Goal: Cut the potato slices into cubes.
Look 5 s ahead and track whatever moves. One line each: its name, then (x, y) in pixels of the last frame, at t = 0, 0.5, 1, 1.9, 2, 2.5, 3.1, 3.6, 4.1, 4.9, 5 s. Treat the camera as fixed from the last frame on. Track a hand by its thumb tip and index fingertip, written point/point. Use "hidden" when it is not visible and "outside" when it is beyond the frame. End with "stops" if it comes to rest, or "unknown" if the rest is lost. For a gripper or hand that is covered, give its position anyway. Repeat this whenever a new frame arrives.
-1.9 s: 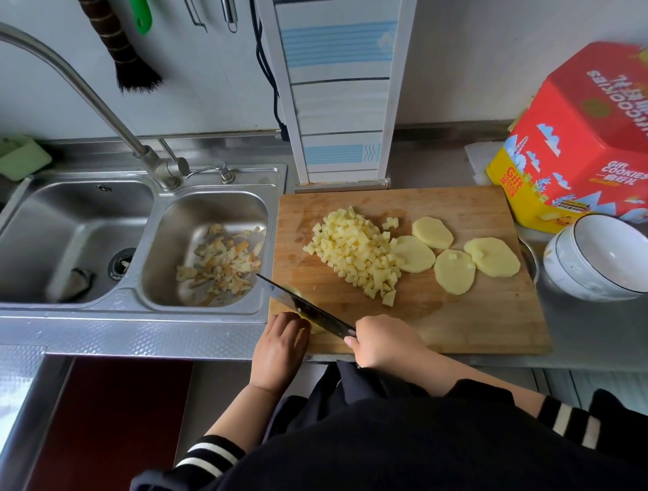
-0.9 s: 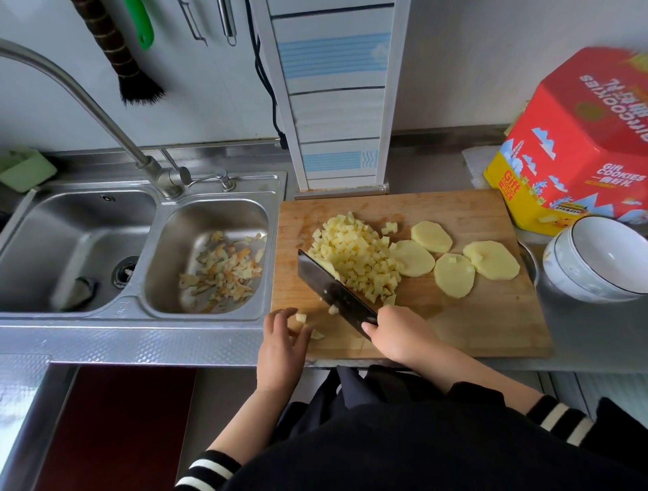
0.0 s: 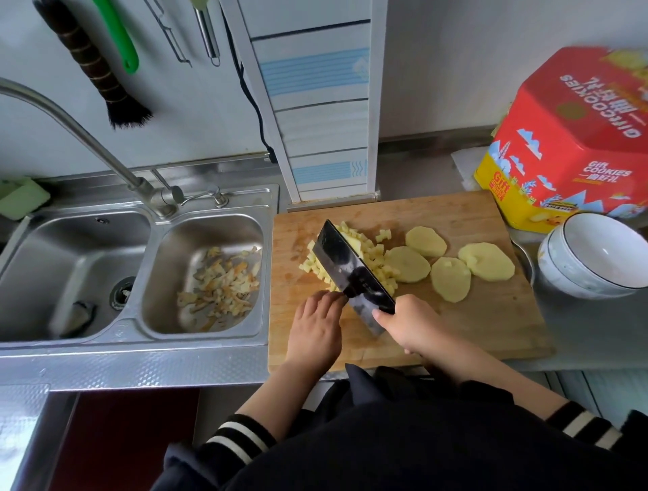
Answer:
cleaver with dark blade: (355, 277) (357, 272) (366, 268) (337, 291) (344, 282) (322, 319) (345, 282) (371, 265) (398, 269) (422, 264) (425, 260)
pile of diced potato: (362, 255) (351, 259) (334, 264) (356, 261) (359, 258) (348, 265) (355, 253) (366, 276) stops
left hand: (330, 321)/(341, 300) (345, 306)/(331, 273) (335, 315)/(332, 307) (298, 310)/(302, 307) (296, 310)/(297, 300) (271, 310)/(265, 295) (280, 298)/(275, 283) (329, 235)/(319, 214) (392, 265)/(391, 258) (368, 243)/(366, 241) (362, 241)/(360, 239)
right hand: (375, 307)/(390, 325) (375, 307)/(392, 324) (383, 302)/(399, 323) (361, 317)/(382, 333) (366, 312)/(384, 327) (349, 339)/(371, 349) (369, 301)/(392, 314) (387, 278)/(410, 263) (390, 291)/(418, 273) (431, 289)/(460, 269) (440, 286)/(468, 267)

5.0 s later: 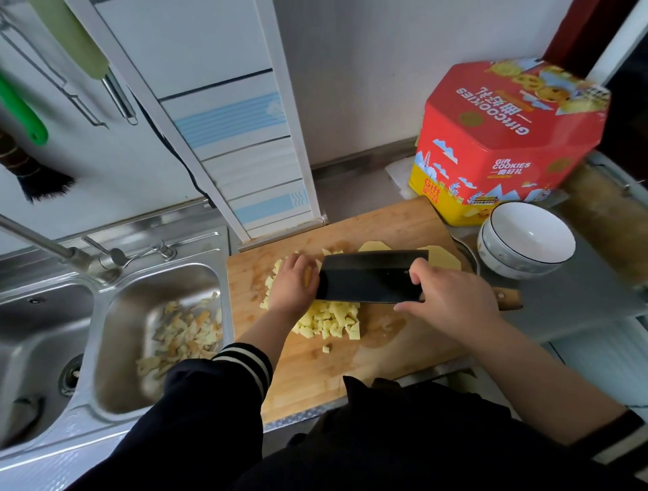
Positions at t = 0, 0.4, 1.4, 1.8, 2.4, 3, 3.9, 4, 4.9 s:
cleaver with dark blade: (375, 277) (392, 265) (467, 239) (475, 233) (474, 241) (472, 245) (453, 250) (446, 248) (407, 244)
round potato slice: (375, 246) (375, 246) (375, 246) (385, 257) (384, 258) (380, 253) (378, 232) (364, 219) (338, 264)
left hand: (316, 268)/(314, 266) (310, 270)/(307, 271) (376, 292)/(353, 247) (385, 272)/(380, 237) (382, 269)/(376, 234) (381, 254)/(375, 230) (363, 238)/(360, 231) (352, 226)/(347, 224) (331, 259)/(332, 256)
right hand: (392, 299)/(414, 276) (409, 294)/(439, 281) (479, 279)/(500, 281) (489, 271)/(507, 281) (491, 278)/(504, 288) (496, 276)/(493, 292) (476, 281)/(472, 293) (471, 282)/(467, 294) (428, 278)/(431, 291)

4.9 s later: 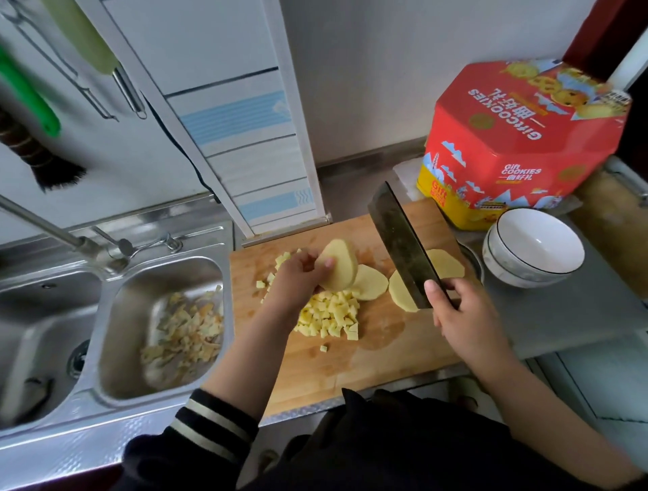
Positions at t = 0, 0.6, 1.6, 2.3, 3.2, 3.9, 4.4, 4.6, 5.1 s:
cleaver with dark blade: (407, 248) (437, 254) (437, 254) (419, 235) (347, 211) (348, 220) (288, 285) (266, 321) (285, 295)
round potato slice: (337, 265) (367, 278) (376, 244) (340, 241) (318, 254) (279, 261) (211, 350) (216, 364) (253, 349)
round potato slice: (369, 282) (369, 282) (373, 258) (357, 242) (326, 248) (288, 259) (217, 352) (222, 366) (255, 352)
pile of diced potato: (320, 306) (320, 306) (320, 306) (320, 306) (320, 306) (320, 306) (302, 294) (304, 288) (311, 283)
left hand: (330, 260)/(331, 257) (371, 272)/(370, 259) (381, 250)/(374, 238) (330, 233)/(336, 240) (298, 254)/(316, 252) (261, 259)/(272, 263) (212, 343)/(207, 344) (224, 342)/(218, 350) (275, 359)/(241, 342)
right hand: (426, 283)/(429, 296) (454, 289)/(452, 304) (455, 289)/(452, 298) (400, 282)/(424, 279) (341, 245)/(359, 241) (337, 270)/(369, 246) (316, 312)/(325, 322) (293, 336)/(300, 341) (301, 314)/(306, 316)

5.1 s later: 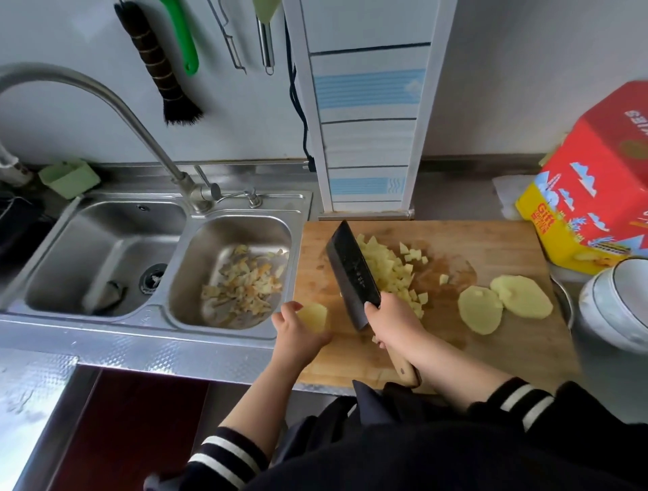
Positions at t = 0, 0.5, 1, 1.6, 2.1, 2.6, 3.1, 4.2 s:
cleaver with dark blade: (354, 277) (372, 271) (362, 297) (374, 301) (408, 247) (394, 294) (402, 325) (395, 288)
round potato slice: (311, 318) (325, 316) (313, 323) (328, 326) (347, 337) stops
round potato slice: (314, 321) (328, 319) (317, 325) (332, 328) (351, 338) (359, 337) (359, 337) (353, 337)
left hand: (329, 334)/(301, 308) (342, 324)/(311, 301) (325, 335)/(299, 304) (335, 339)/(316, 296) (339, 352)/(353, 303) (337, 244)/(340, 241) (390, 278)/(389, 274) (359, 351)/(345, 307)
right hand: (366, 300)/(368, 304) (381, 296)/(388, 294) (386, 322)/(397, 334) (403, 321)/(414, 329) (435, 278)/(441, 315) (421, 330)/(423, 296) (417, 350)/(414, 316) (422, 338)/(432, 312)

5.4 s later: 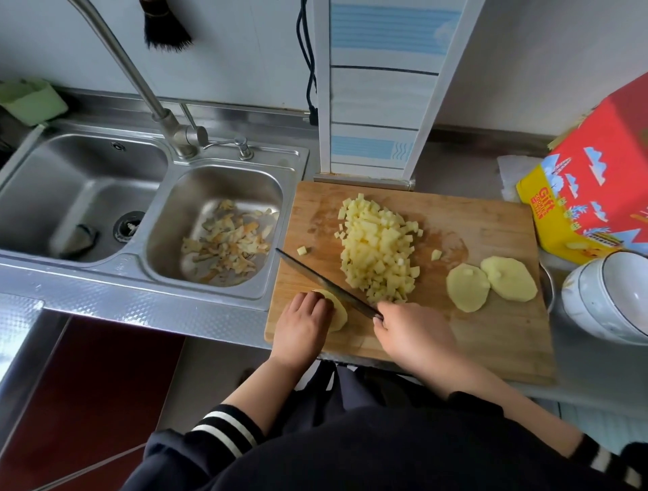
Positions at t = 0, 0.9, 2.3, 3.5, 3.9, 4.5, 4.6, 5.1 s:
cleaver with dark blade: (334, 288) (332, 292) (332, 298) (324, 306) (330, 304) stops
left hand: (328, 305)/(322, 311) (326, 307)/(322, 308) (323, 312)/(322, 313) (318, 316)/(318, 316) (314, 320)/(315, 319) stops
right hand: (377, 311)/(385, 324) (374, 311)/(381, 320) (372, 317)/(380, 327) (382, 326)/(381, 336) (372, 324)/(383, 335) (366, 328)/(380, 340) (368, 329)/(379, 342) (375, 333)/(380, 341)

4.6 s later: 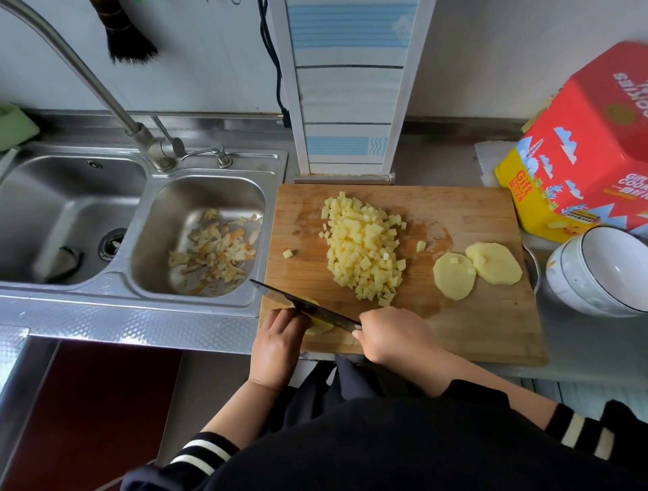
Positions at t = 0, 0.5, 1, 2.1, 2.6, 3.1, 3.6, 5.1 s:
cleaver with dark blade: (313, 309) (318, 310) (316, 305) (317, 317) (333, 328) (319, 320) (322, 317) (337, 310)
round potato slice: (320, 322) (318, 321) (315, 320) (312, 311) (311, 328) (312, 326) (316, 325) (315, 316)
left hand: (302, 325)/(305, 323) (302, 325)/(305, 322) (301, 331)/(301, 328) (305, 328)/(303, 323) (334, 310)/(330, 299) (326, 310)/(329, 310) (328, 309)/(339, 312) (342, 300)/(337, 292)
right hand: (357, 326)/(370, 338) (365, 329)/(371, 336) (354, 324)/(372, 336) (360, 335)/(373, 344) (358, 336)/(370, 342) (357, 334)/(371, 342) (361, 328)/(375, 338) (397, 328)/(391, 328)

